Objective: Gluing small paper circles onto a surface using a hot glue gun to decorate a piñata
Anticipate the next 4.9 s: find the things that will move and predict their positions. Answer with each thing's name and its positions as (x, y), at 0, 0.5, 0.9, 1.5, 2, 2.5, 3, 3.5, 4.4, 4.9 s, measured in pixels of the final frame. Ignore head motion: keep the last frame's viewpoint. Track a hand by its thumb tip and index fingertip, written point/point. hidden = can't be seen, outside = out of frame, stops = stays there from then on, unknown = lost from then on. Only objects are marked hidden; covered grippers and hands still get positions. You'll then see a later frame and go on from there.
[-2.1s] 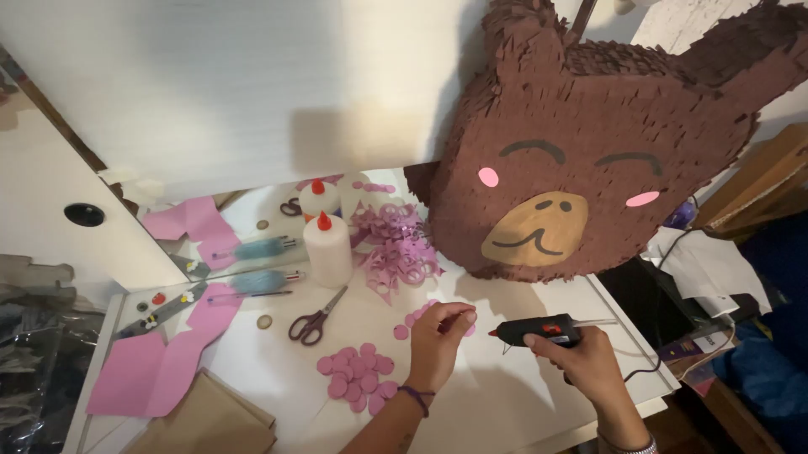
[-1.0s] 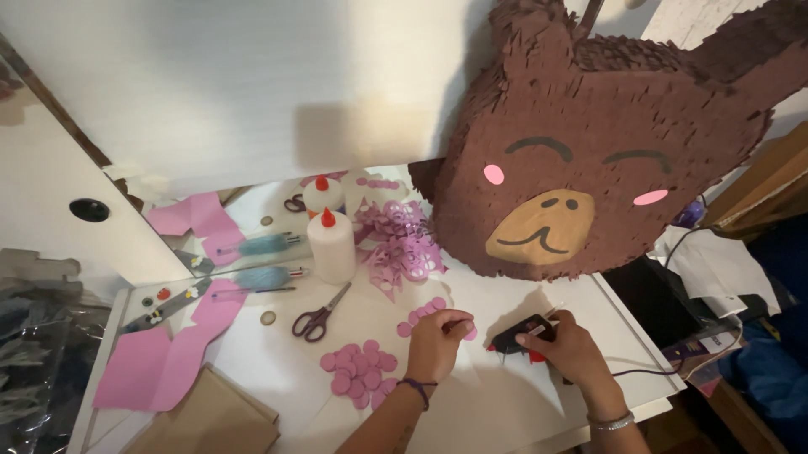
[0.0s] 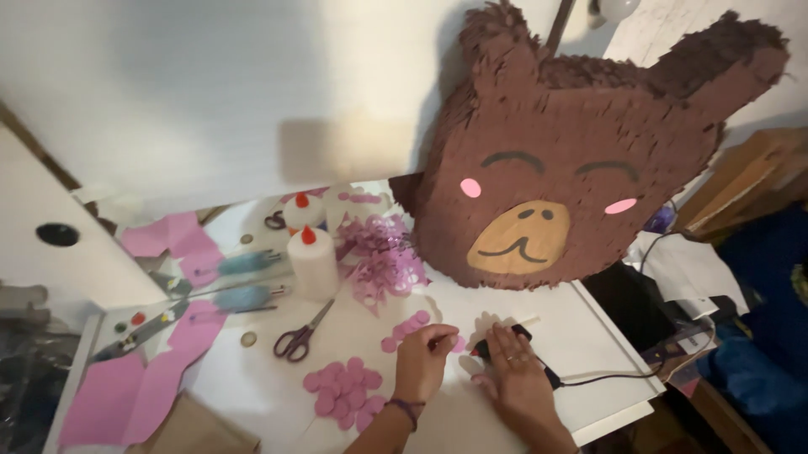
black hot glue gun: (502, 344) (502, 344) (502, 344) (502, 344) (502, 344) (502, 344) (502, 344) (519, 326) (523, 322) (530, 318)
left hand: (455, 338)/(459, 333) (452, 340)/(458, 332) (452, 338)/(457, 331) (452, 338)/(457, 331) (453, 338)/(457, 331) (453, 338)/(456, 330) (431, 367)/(448, 371) (449, 332)/(453, 332) (464, 334)/(467, 333) (456, 329)/(461, 330)
right hand: (472, 375)/(490, 330) (474, 373)/(492, 330) (474, 373)/(491, 331) (473, 371)/(491, 330) (475, 370)/(492, 329) (475, 367)/(493, 329) (498, 373)/(503, 329) (533, 357)/(551, 324) (546, 358)/(555, 327) (556, 353)/(567, 324)

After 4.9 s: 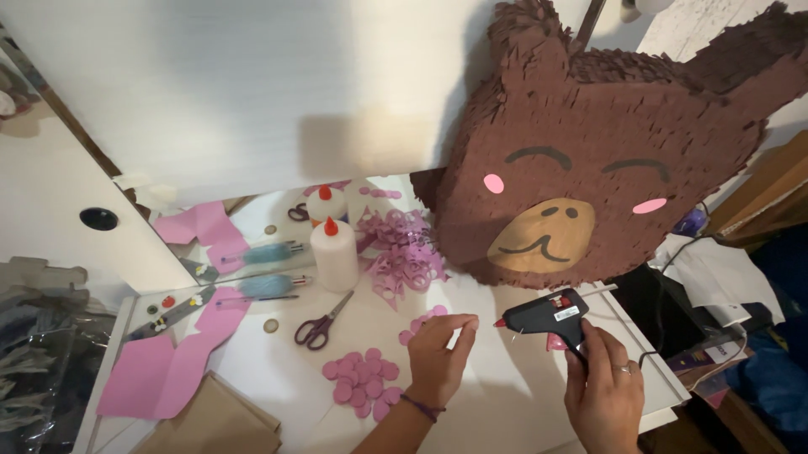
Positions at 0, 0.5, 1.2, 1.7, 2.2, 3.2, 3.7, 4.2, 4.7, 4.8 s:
black hot glue gun: (548, 317) (545, 319) (546, 315) (541, 315) (543, 317) (593, 317) (587, 324) (580, 330) stops
left hand: (471, 324)/(476, 326) (484, 330)/(486, 329) (481, 326)/(487, 328) (484, 330)/(484, 331) (467, 321)/(473, 330) (547, 386)/(544, 363) (578, 335)/(578, 326) (551, 319)/(570, 322) (549, 320)/(570, 329) (547, 323)/(569, 334)
right hand: (574, 354)/(586, 325) (569, 355)/(581, 328) (567, 352)/(581, 322) (562, 352)/(575, 322) (566, 353)/(574, 322) (615, 353)/(616, 321) (616, 361)/(609, 328) (612, 360)/(596, 331) stops

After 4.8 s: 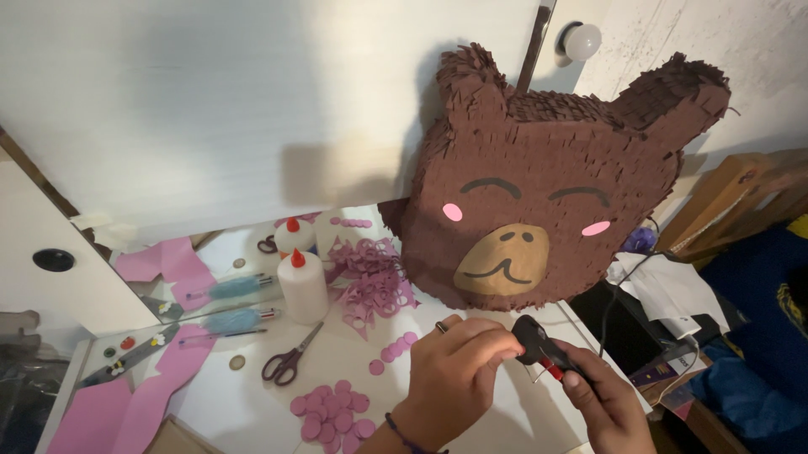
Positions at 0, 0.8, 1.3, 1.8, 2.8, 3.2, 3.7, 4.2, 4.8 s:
black hot glue gun: (538, 344) (558, 341) (556, 341) (548, 348) (546, 339) (551, 330) (554, 335) (558, 333) (534, 367)
left hand: (497, 339)/(517, 348) outside/(559, 452) (533, 364)/(534, 362) (506, 361)/(514, 371) (503, 361)/(509, 360) (468, 342)/(474, 335) (499, 357)/(490, 334) (486, 346)/(491, 346) (475, 354)/(481, 346)
right hand: (566, 375)/(555, 344) (590, 373)/(581, 342) (591, 375)/(582, 341) (579, 376)/(568, 343) (576, 371)/(571, 339) (578, 366)/(587, 332) (581, 371)/(594, 338) (580, 367)/(596, 333) (525, 391)/(530, 390)

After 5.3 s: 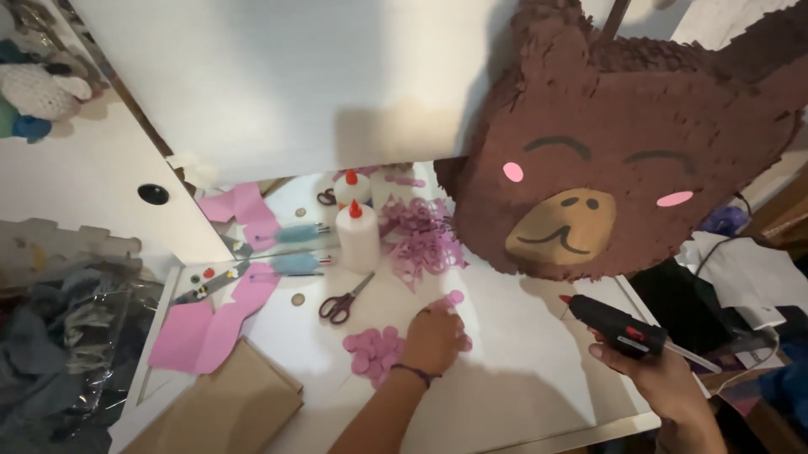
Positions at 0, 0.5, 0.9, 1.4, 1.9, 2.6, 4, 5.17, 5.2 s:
black hot glue gun: (616, 328) (616, 323) (554, 323) (556, 322) (575, 328) (569, 323) (575, 321) (570, 313) (570, 313)
small pink paper circle: (466, 343) (490, 321) (483, 311) stops
left hand: (464, 339)/(455, 334) (494, 320)/(487, 325) (483, 312)/(483, 305) stops
right hand: (596, 346)/(599, 331) (588, 339)/(590, 319) (533, 341)/(546, 318) (527, 338)/(538, 334) (544, 336)/(543, 318) (541, 340)/(548, 320) (543, 330)/(548, 323) (559, 316)/(562, 327) (560, 316)/(562, 327)

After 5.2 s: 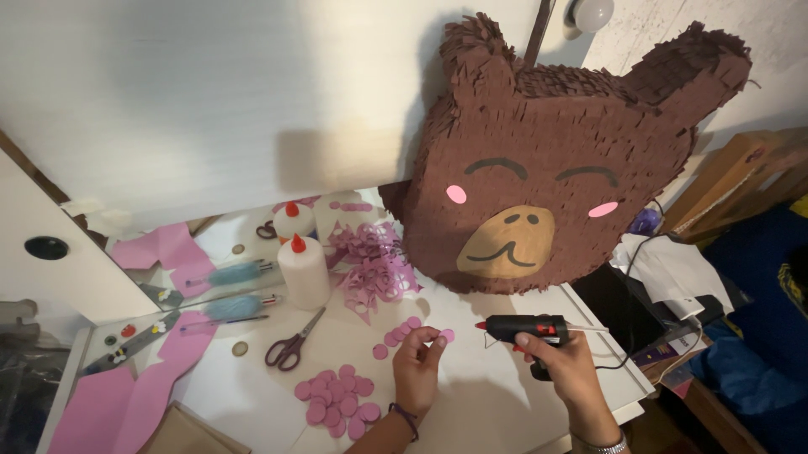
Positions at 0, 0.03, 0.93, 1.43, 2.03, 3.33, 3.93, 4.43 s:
black hot glue gun: (529, 332) (529, 332) (528, 331) (536, 334) (561, 359) (561, 366) (560, 315) (516, 337)
small pink paper circle: (447, 335) (447, 335) (448, 336) (449, 341) (456, 370) stops
left hand: (442, 337)/(440, 337) (443, 338)/(440, 337) (444, 337)/(441, 338) (446, 341)/(444, 330) (467, 339)/(474, 335) (465, 340)/(466, 349) (521, 421)/(502, 409) (451, 369)/(453, 361)
right hand: (519, 336)/(523, 347) (520, 336)/(523, 347) (521, 336)/(521, 341) (527, 344)/(524, 331) (547, 375)/(546, 347) (550, 386)/(547, 352) (546, 341)/(565, 298) (509, 363)/(530, 331)

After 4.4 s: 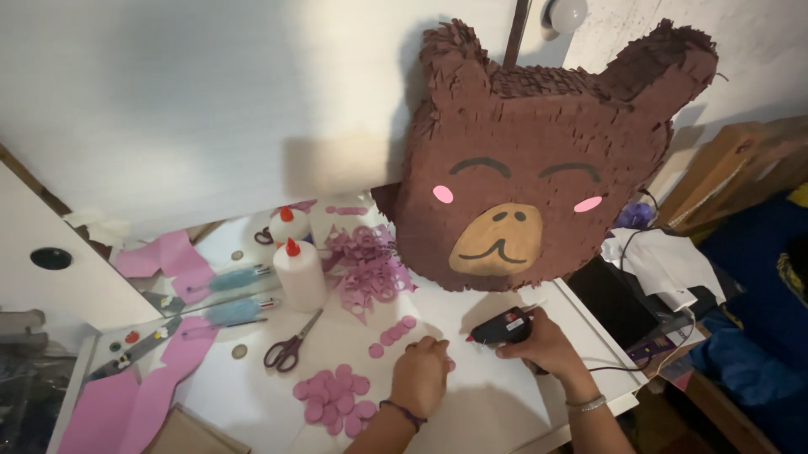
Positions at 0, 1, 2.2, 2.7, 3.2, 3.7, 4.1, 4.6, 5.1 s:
small pink paper circle: (451, 364) (451, 364) (451, 364) (451, 364) (451, 364) (447, 363) (444, 362) (441, 361) (442, 351)
left hand: (444, 362)/(446, 355) (443, 362)/(435, 362) (490, 341)/(488, 336) (490, 342)/(488, 333) (488, 343)/(488, 336) (464, 316)/(470, 305) (445, 359)/(432, 356) (434, 364)/(436, 356) (435, 353)/(440, 350)
right hand: (498, 354)/(519, 323) (502, 348)/(546, 320) (519, 317)/(515, 316) (519, 316)/(514, 318) (521, 318)/(513, 315) (538, 314)/(532, 302) (542, 341)/(528, 331) (507, 342)/(519, 344) (514, 335)/(523, 328)

